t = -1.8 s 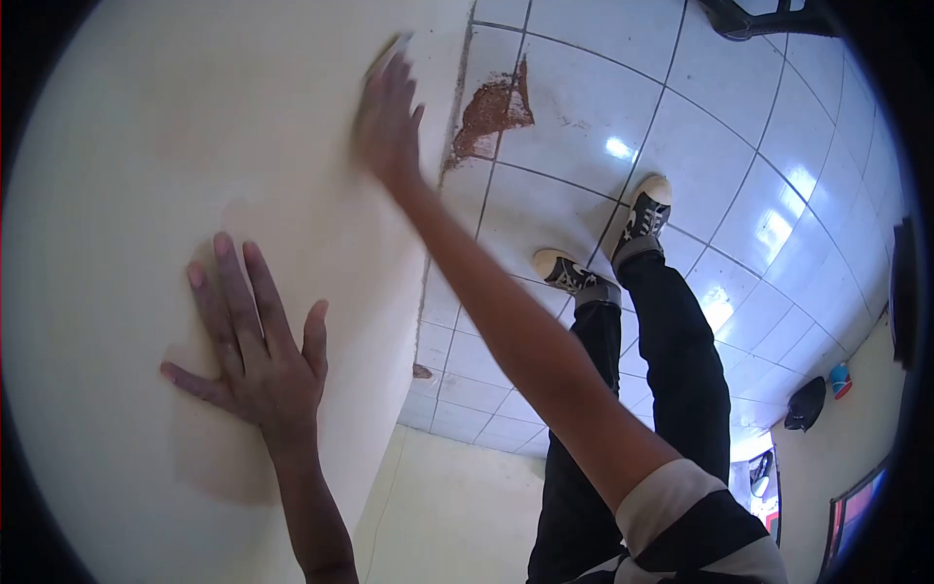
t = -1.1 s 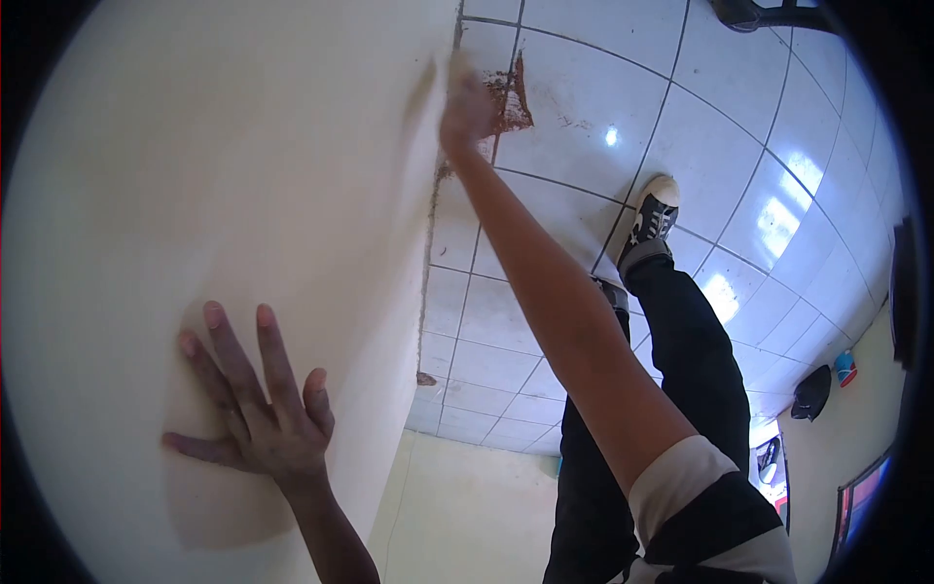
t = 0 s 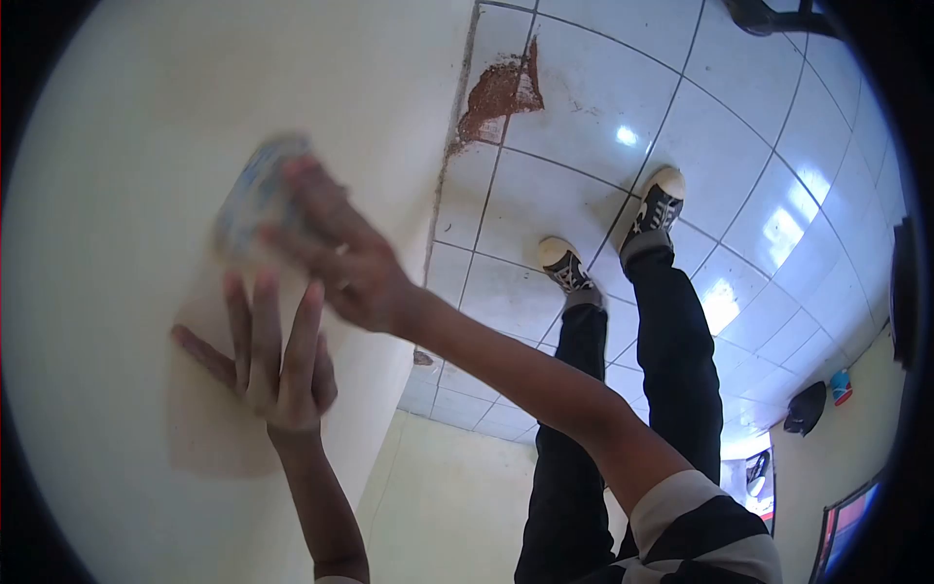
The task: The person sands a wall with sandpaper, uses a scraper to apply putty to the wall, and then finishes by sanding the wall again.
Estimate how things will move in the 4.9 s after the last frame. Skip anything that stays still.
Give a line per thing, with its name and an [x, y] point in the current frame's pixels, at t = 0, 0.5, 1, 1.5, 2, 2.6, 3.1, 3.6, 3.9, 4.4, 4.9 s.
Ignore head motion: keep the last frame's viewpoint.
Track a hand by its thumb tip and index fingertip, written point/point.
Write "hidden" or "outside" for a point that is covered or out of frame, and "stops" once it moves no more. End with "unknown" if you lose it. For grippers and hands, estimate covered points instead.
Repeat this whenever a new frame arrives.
worn sandpaper sheet: [266, 193] [403, 202] [427, 200] [343, 261] [325, 287] [173, 257] [187, 199] [117, 136] outside hidden hidden
left hand: [298, 331]/[293, 277] [318, 360]/[293, 322] [346, 354]/[329, 316] [362, 337]/[347, 299] [327, 404]/[279, 371] [301, 434]/[222, 374] [251, 371]/[155, 220] unknown
right hand: [311, 238]/[281, 190] [380, 240]/[376, 211] [416, 223]/[408, 210] [392, 254]/[386, 224] [314, 347]/[311, 319] [185, 344]/[157, 288] [174, 304]/[171, 210] [88, 321]/[92, 185] outside unknown

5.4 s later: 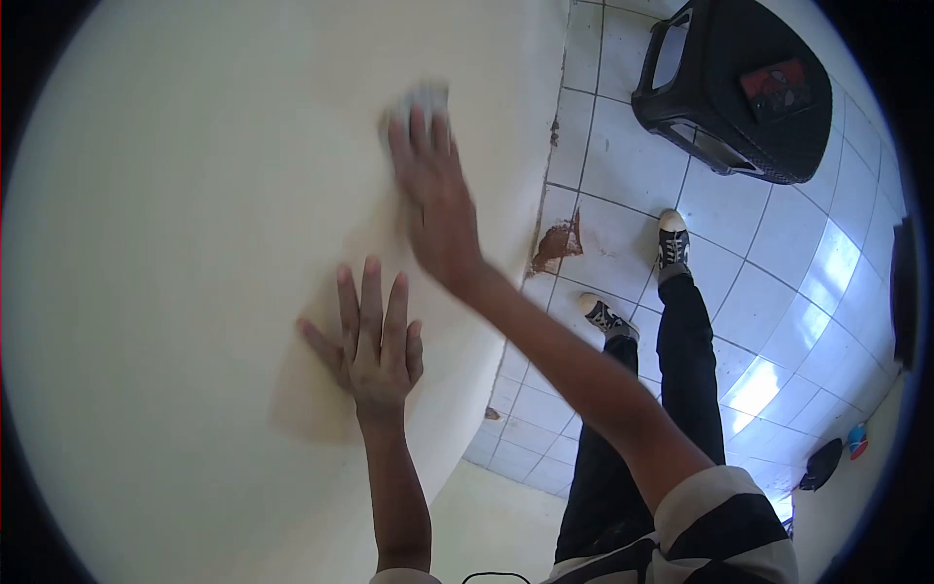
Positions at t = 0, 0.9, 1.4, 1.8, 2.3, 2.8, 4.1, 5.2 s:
worn sandpaper sheet: [417, 111] outside [391, 572] [431, 477] [547, 339] [680, 437] [433, 181] [367, 545]
left hand: [410, 315]/[397, 270] outside [384, 555]/[381, 544] [419, 475]/[409, 459] [530, 457]/[523, 420] [644, 490]/[633, 474] [326, 448]/[327, 371] [352, 487]/[353, 461]
right hand: [428, 179]/[401, 120] outside outside/[348, 566] [410, 501]/[408, 435] [534, 347]/[525, 314] [686, 423]/[666, 387] [393, 149]/[393, 156] [370, 559]/[358, 530]

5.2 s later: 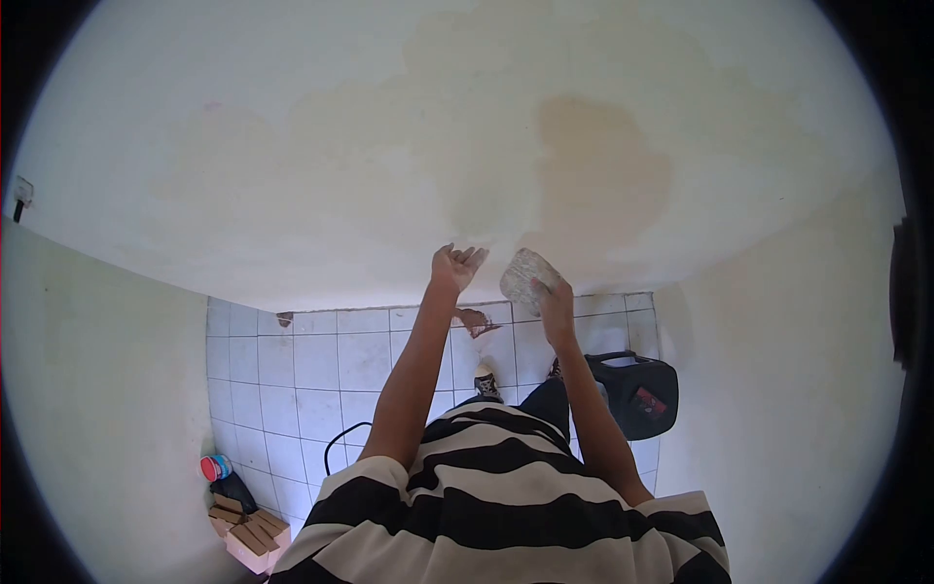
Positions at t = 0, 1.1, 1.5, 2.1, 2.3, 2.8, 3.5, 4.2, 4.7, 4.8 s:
worn sandpaper sheet: [528, 279] [515, 291] [502, 276] [501, 202] [476, 211] [476, 236] [450, 246] stops
left hand: [454, 246]/[466, 244] [431, 228]/[463, 224] [402, 213]/[436, 204] [422, 223]/[435, 191] [407, 219]/[425, 201] [402, 221]/[424, 205] [407, 225]/[427, 208] [417, 251]/[422, 253] [423, 250]/[430, 246] [425, 253]/[430, 251]
right hand: [532, 283]/[534, 273] [517, 292]/[520, 280] [510, 270]/[507, 260] [484, 219]/[506, 193] [463, 229]/[471, 203] [462, 238]/[478, 232] [459, 232]/[458, 237] [461, 225]/[459, 228] [455, 243]/[453, 240] [455, 239]/[450, 236]

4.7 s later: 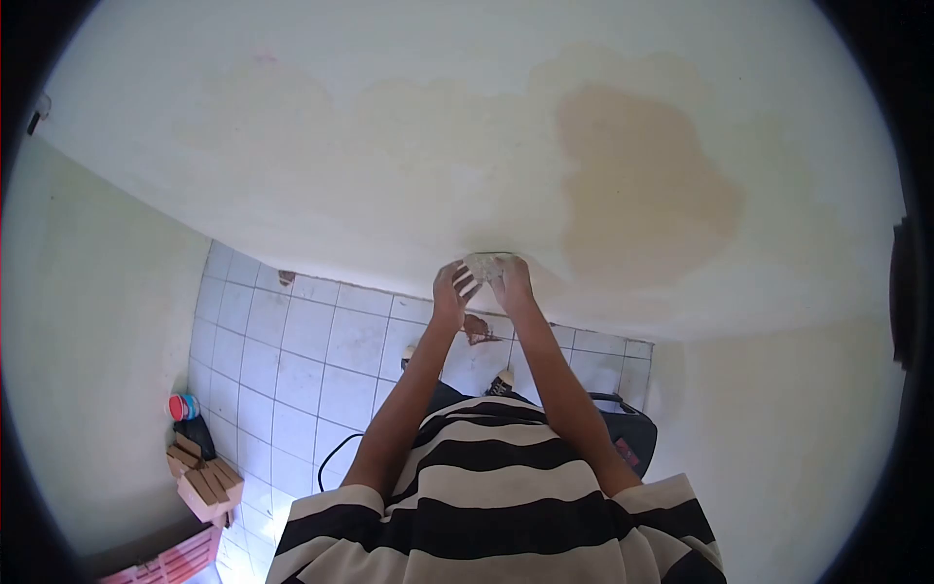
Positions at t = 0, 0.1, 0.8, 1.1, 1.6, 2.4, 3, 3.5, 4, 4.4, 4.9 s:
worn sandpaper sheet: [487, 266] [484, 268] [480, 262] [489, 265] [509, 233] [502, 239] [504, 248] [515, 244] [521, 238] [525, 243] [517, 256]
left hand: [454, 265]/[461, 262] [454, 269]/[459, 266] [450, 277]/[457, 270] [454, 262]/[465, 256] [436, 245]/[456, 246] [463, 252]/[478, 243] [472, 242]/[492, 241] [477, 244]/[492, 245] [472, 250]/[482, 244] [481, 240]/[490, 237] [480, 248]/[488, 245]
right hand: [487, 265]/[486, 260] [490, 263]/[484, 258] [491, 264]/[489, 254] [506, 253]/[503, 242] [535, 232]/[524, 225] [528, 234]/[521, 228] [518, 233]/[515, 234] [530, 228]/[533, 237] [533, 224]/[532, 235] [523, 236]/[528, 236] [514, 250]/[519, 250]

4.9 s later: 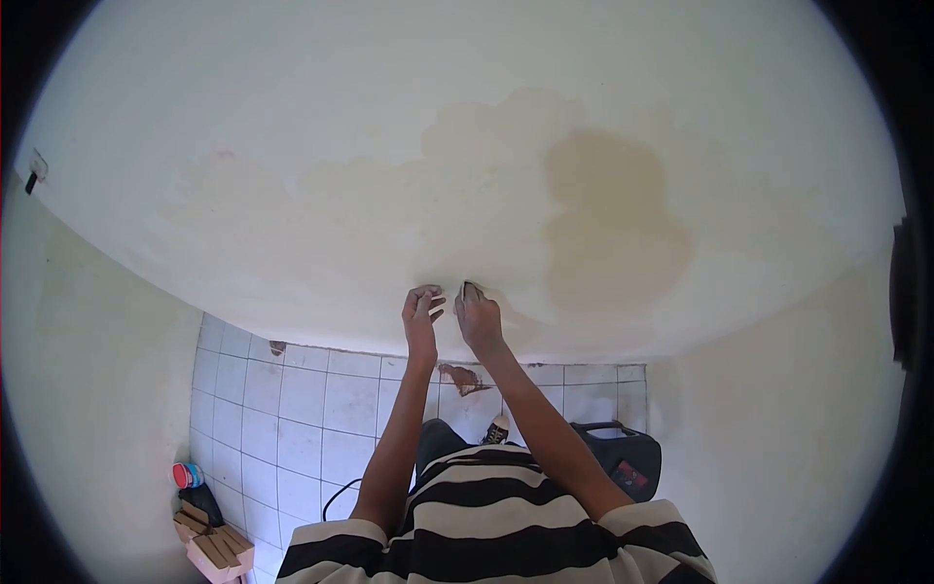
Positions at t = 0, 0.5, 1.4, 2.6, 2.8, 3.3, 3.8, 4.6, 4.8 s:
worn sandpaper sheet: [464, 296] [463, 296] [484, 262] [598, 459] [615, 455] [609, 461] [586, 458] [373, 416] [333, 401]
smartphone with red and black case: [630, 477] [630, 477] [630, 477] [630, 477] [630, 477] [632, 474] [622, 470] [422, 424] [384, 403]
left hand: [428, 293]/[436, 290] [430, 297]/[437, 293] [442, 317]/[449, 314] [597, 456]/[596, 443] [614, 450]/[614, 439] [607, 457]/[604, 447] [581, 455]/[578, 444] [383, 423]/[389, 410] [340, 405]/[346, 394]
right hand: [459, 291]/[465, 290] [453, 298]/[460, 290] [487, 256]/[488, 251] [623, 468]/[619, 472] [631, 471]/[633, 469] [639, 458]/[627, 476] [633, 457]/[625, 462] [431, 420]/[414, 417] [391, 397]/[376, 398]

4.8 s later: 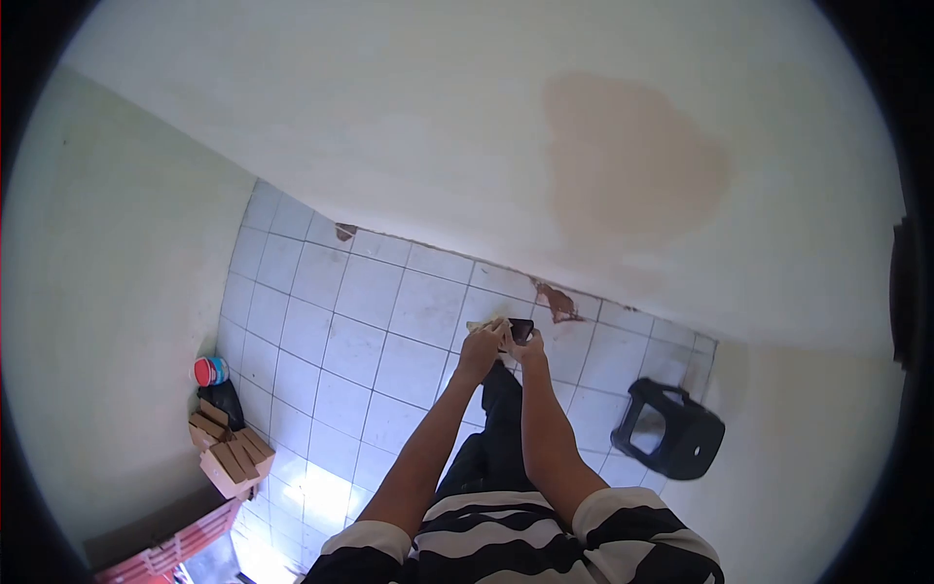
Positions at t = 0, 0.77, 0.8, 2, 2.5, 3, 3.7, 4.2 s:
worn sandpaper sheet: [487, 328] [378, 276] [377, 276] [380, 262] [377, 268] [371, 265] [478, 347] [673, 459]
smartphone with red and black case: [520, 330] [424, 276] [421, 274] [409, 239] stops
left hand: [499, 337]/[507, 321] [379, 281]/[385, 271] [378, 280]/[384, 270] [377, 264]/[380, 257] [373, 269]/[377, 262] [364, 262]/[368, 250] [464, 336]/[477, 324] [683, 452]/[685, 445]
right hand: [533, 326]/[512, 323] [426, 266]/[412, 266] [424, 264]/[410, 263] [419, 235]/[411, 232] [419, 241]/[414, 247] [381, 256]/[382, 256] [474, 353]/[485, 336] [678, 459]/[679, 454]

